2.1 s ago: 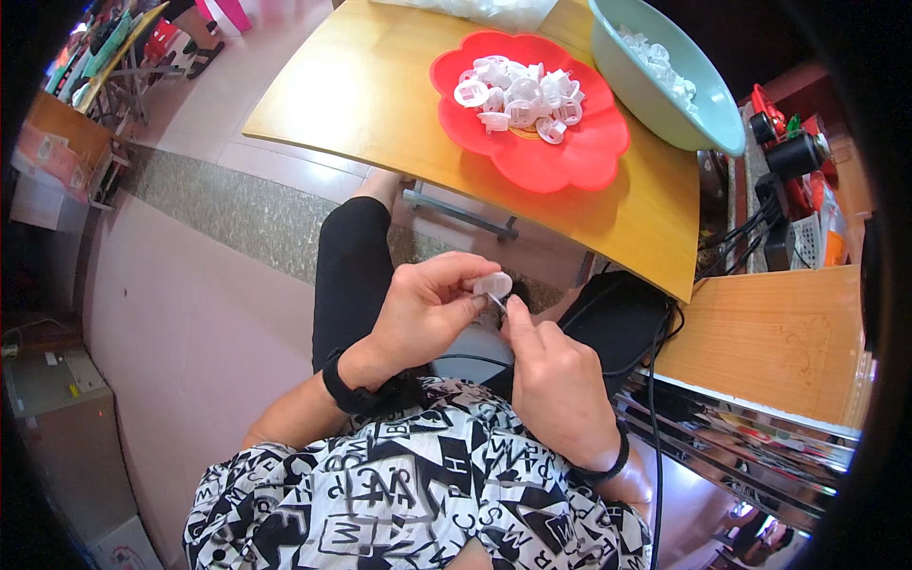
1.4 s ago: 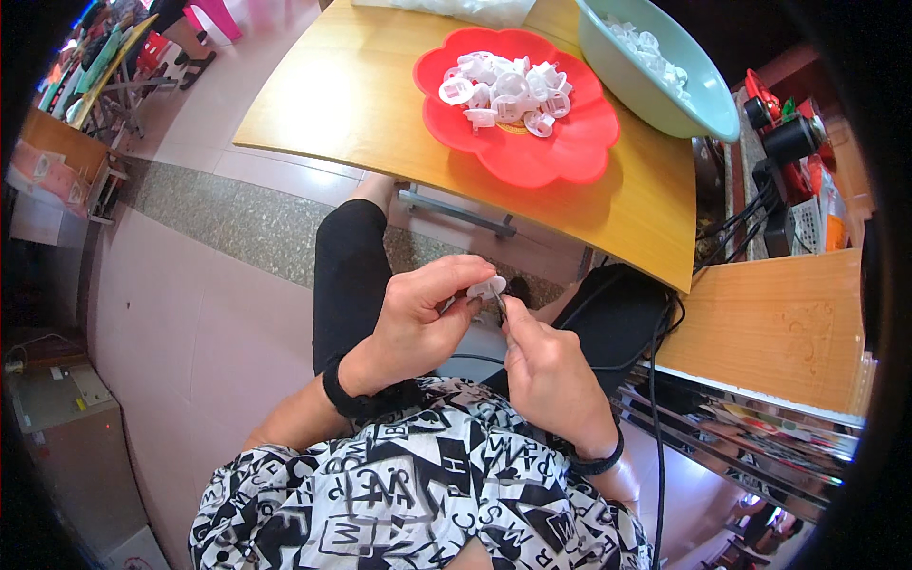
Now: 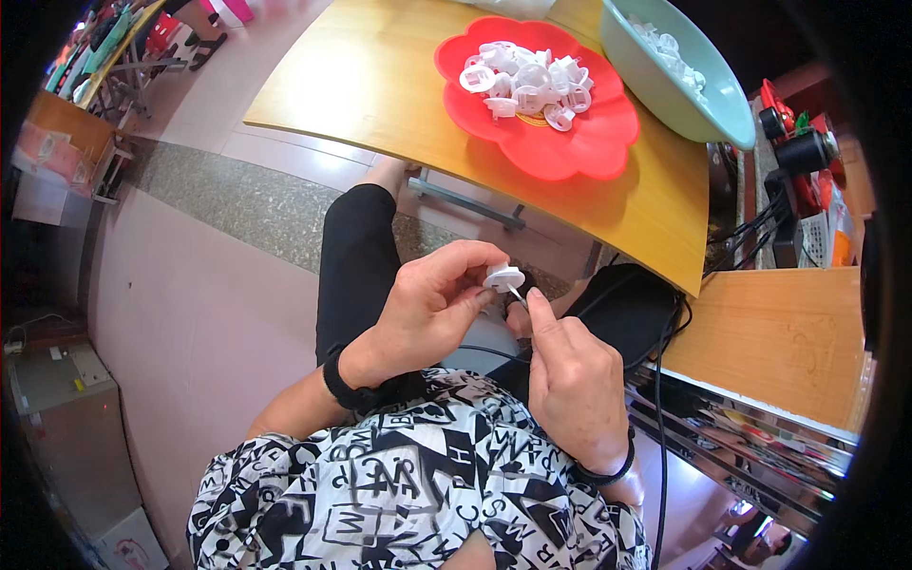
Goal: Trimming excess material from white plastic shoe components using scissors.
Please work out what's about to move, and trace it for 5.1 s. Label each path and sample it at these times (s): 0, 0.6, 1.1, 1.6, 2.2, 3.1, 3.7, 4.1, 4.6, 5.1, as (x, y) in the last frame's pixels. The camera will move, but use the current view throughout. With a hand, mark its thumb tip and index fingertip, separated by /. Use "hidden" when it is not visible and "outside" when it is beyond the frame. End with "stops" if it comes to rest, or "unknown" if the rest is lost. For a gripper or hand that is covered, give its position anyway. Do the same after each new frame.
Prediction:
purple-handled trimming tool: (523, 301) (517, 298) (548, 296) (540, 284) (665, 182) (621, 196) (568, 276) (558, 298) (563, 296) (543, 304)
round white plastic part: (502, 107) (502, 107) (502, 107) (502, 107) (502, 107) (506, 126) (535, 277) (523, 306) (525, 300) (512, 308)
left hand: (487, 296)/(501, 257) (486, 296)/(503, 268) (489, 284)/(499, 244) (493, 295)/(504, 244) (480, 233)/(490, 195) (492, 130)/(507, 118) (504, 291)/(528, 287) (508, 318)/(523, 283) (504, 313)/(516, 276) (503, 316)/(515, 280)
right hand: (540, 355)/(539, 296) (540, 347)/(533, 292) (550, 335)/(549, 288) (520, 290)/(529, 281) (660, 175)/(651, 164) (609, 195)/(608, 186) (541, 293)/(542, 268) (533, 319)/(542, 286) (538, 315)/(550, 281) (528, 321)/(531, 296)

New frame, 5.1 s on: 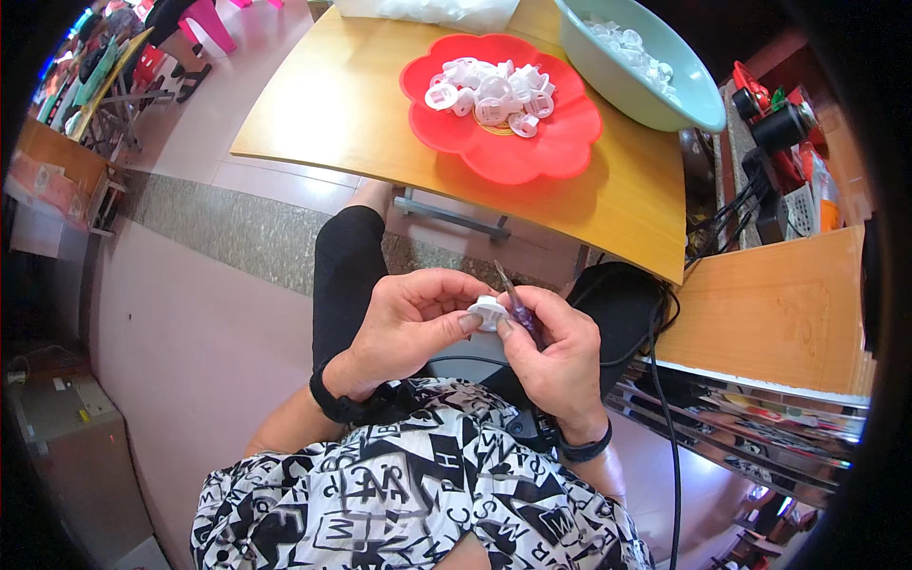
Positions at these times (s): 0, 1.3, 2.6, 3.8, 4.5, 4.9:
purple-handled trimming tool: (519, 308) (494, 320) (498, 316) (495, 318) (499, 308) (490, 310)
round white plastic part: (487, 313) (467, 290) (469, 287) (475, 279) (471, 283) (474, 291)
left hand: (479, 321)/(489, 286) (460, 305)/(469, 269) (465, 305)/(469, 269) (471, 299)/(473, 263) (466, 303)/(472, 264) (471, 309)/(480, 269)
right hand: (506, 326)/(506, 300) (504, 340)/(489, 293) (516, 347)/(498, 296) (499, 341)/(484, 303) (518, 347)/(504, 296) (513, 355)/(500, 299)

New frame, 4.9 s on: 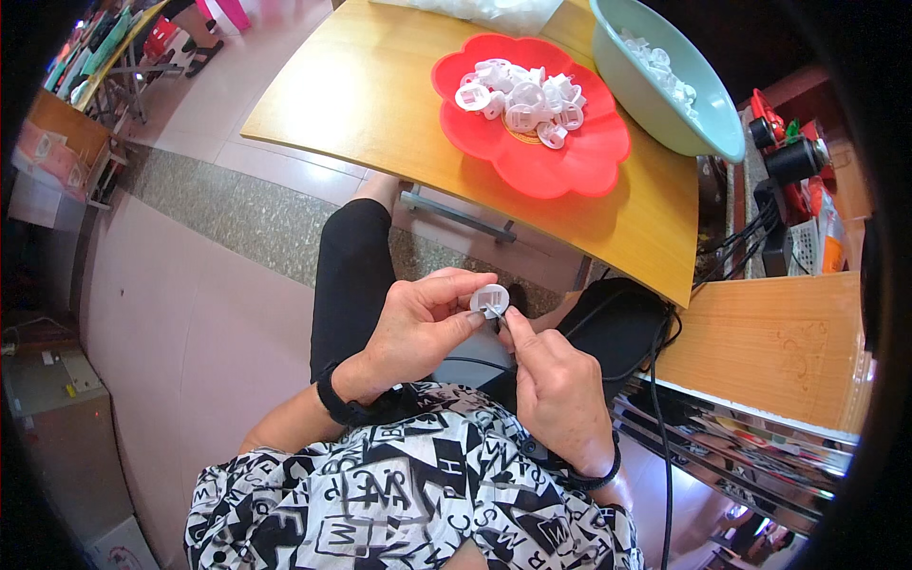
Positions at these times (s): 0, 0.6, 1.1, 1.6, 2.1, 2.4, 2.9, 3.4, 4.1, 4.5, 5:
purple-handled trimming tool: (503, 322) (503, 320) (505, 317) (508, 326) (500, 329) (504, 330) (504, 330) (501, 325) (512, 325) (500, 315) (523, 320)
left hand: (485, 319)/(497, 279) (477, 310)/(486, 274) (474, 314)/(485, 275) (472, 312)/(488, 278) (465, 312)/(486, 280) (470, 310)/(490, 280) stops
right hand: (522, 368)/(515, 312) (522, 365)/(513, 314) (516, 363)/(515, 308) (516, 349)/(503, 308) (505, 358)/(495, 313) (511, 363)/(506, 317) (512, 365)/(509, 317) (509, 358)/(508, 316) (514, 355)/(508, 311) (512, 360)/(509, 309) (508, 368)/(508, 315)

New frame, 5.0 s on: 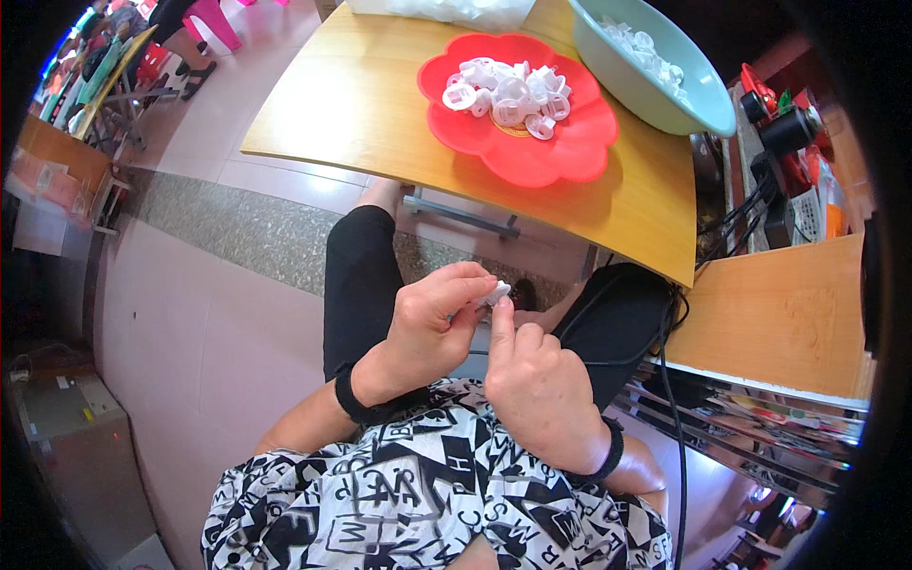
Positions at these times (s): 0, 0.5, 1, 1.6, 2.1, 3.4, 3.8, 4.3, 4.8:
purple-handled trimming tool: (525, 308) (549, 311) (535, 279) (649, 195) (624, 183) (549, 286) (545, 286) (553, 283) (530, 285)
round white plastic part: (459, 97) (459, 97) (459, 97) (459, 97) (451, 105) (524, 313) (521, 322) (533, 308) (494, 305)
left hand: (476, 303)/(491, 281) (481, 298)/(483, 250) (487, 296)/(491, 244) (462, 233)/(469, 201) (447, 115)/(447, 101) (503, 325)/(526, 297) (515, 346)/(528, 302) (519, 327)/(536, 293) (486, 308)/(497, 277)
right hand: (515, 358)/(511, 306) (529, 329)/(538, 295) (514, 290)/(522, 284) (641, 191)/(637, 180) (614, 185)/(616, 174) (543, 291)/(528, 297) (542, 291)/(525, 299) (545, 289)/(531, 288) (519, 305)/(518, 273)

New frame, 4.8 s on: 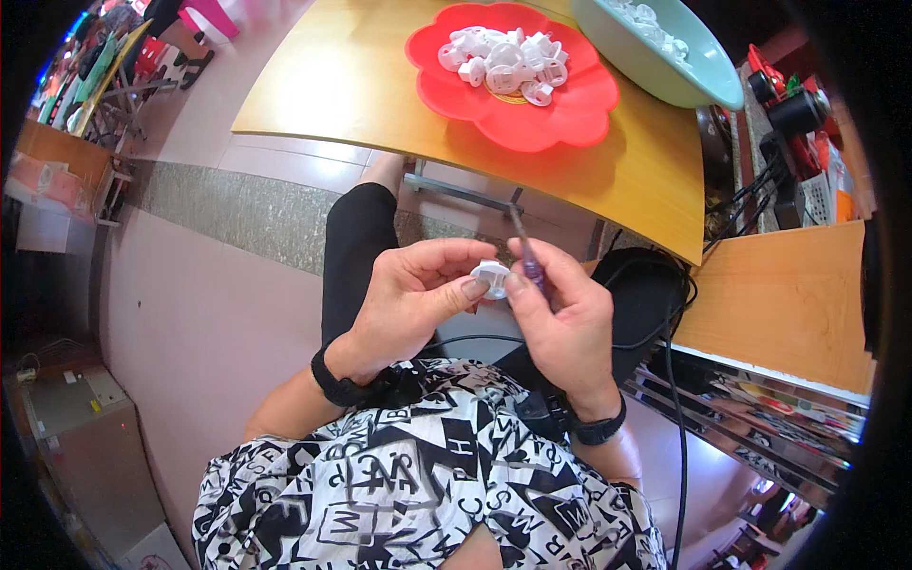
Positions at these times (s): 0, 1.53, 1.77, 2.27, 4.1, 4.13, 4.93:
purple-handled trimming tool: (529, 259) (518, 300) (516, 295) (509, 293) (510, 289) (509, 287) (491, 285)
right hand: (517, 280)/(516, 247) (536, 329)/(518, 274) (532, 328)/(517, 274) (527, 332)/(514, 276) (535, 330)/(521, 277) (533, 330)/(518, 277) (527, 331)/(511, 278)

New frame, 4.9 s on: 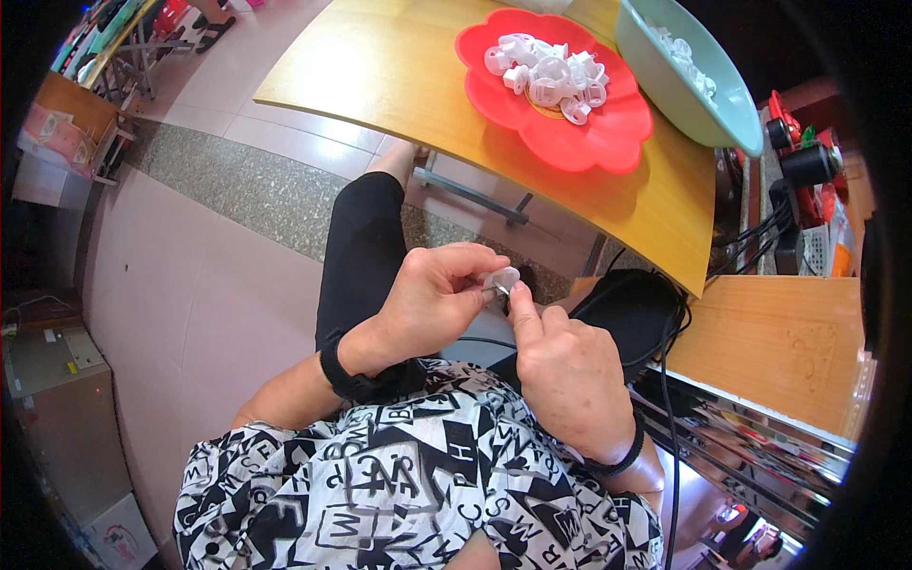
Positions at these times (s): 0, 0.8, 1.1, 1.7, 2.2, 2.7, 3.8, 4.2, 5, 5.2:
purple-handled trimming tool: (507, 294) (526, 290) (524, 290) (529, 296) (520, 288) (517, 288) (518, 276) (538, 286) (544, 272) (545, 270)
round white plastic part: (500, 281) (501, 264) (507, 268) (505, 261) (508, 270) (509, 274) (515, 255) (516, 259) (531, 246) (537, 246)
left hand: (491, 293)/(506, 266) (494, 283)/(506, 241) (494, 287)/(512, 250) (496, 278)/(509, 243) (484, 286)/(514, 255) (489, 284)/(512, 261) (504, 279)/(515, 237) (505, 280)/(516, 237) (511, 261)/(536, 230) (513, 260)/(540, 230)
right hand: (537, 342)/(528, 288) (534, 340)/(537, 280) (534, 338)/(535, 277) (541, 337)/(538, 282) (545, 337)/(534, 288) (554, 342)/(537, 285) (538, 337)/(537, 274) (551, 329)/(548, 283) (555, 318)/(561, 269) (567, 317)/(562, 268)

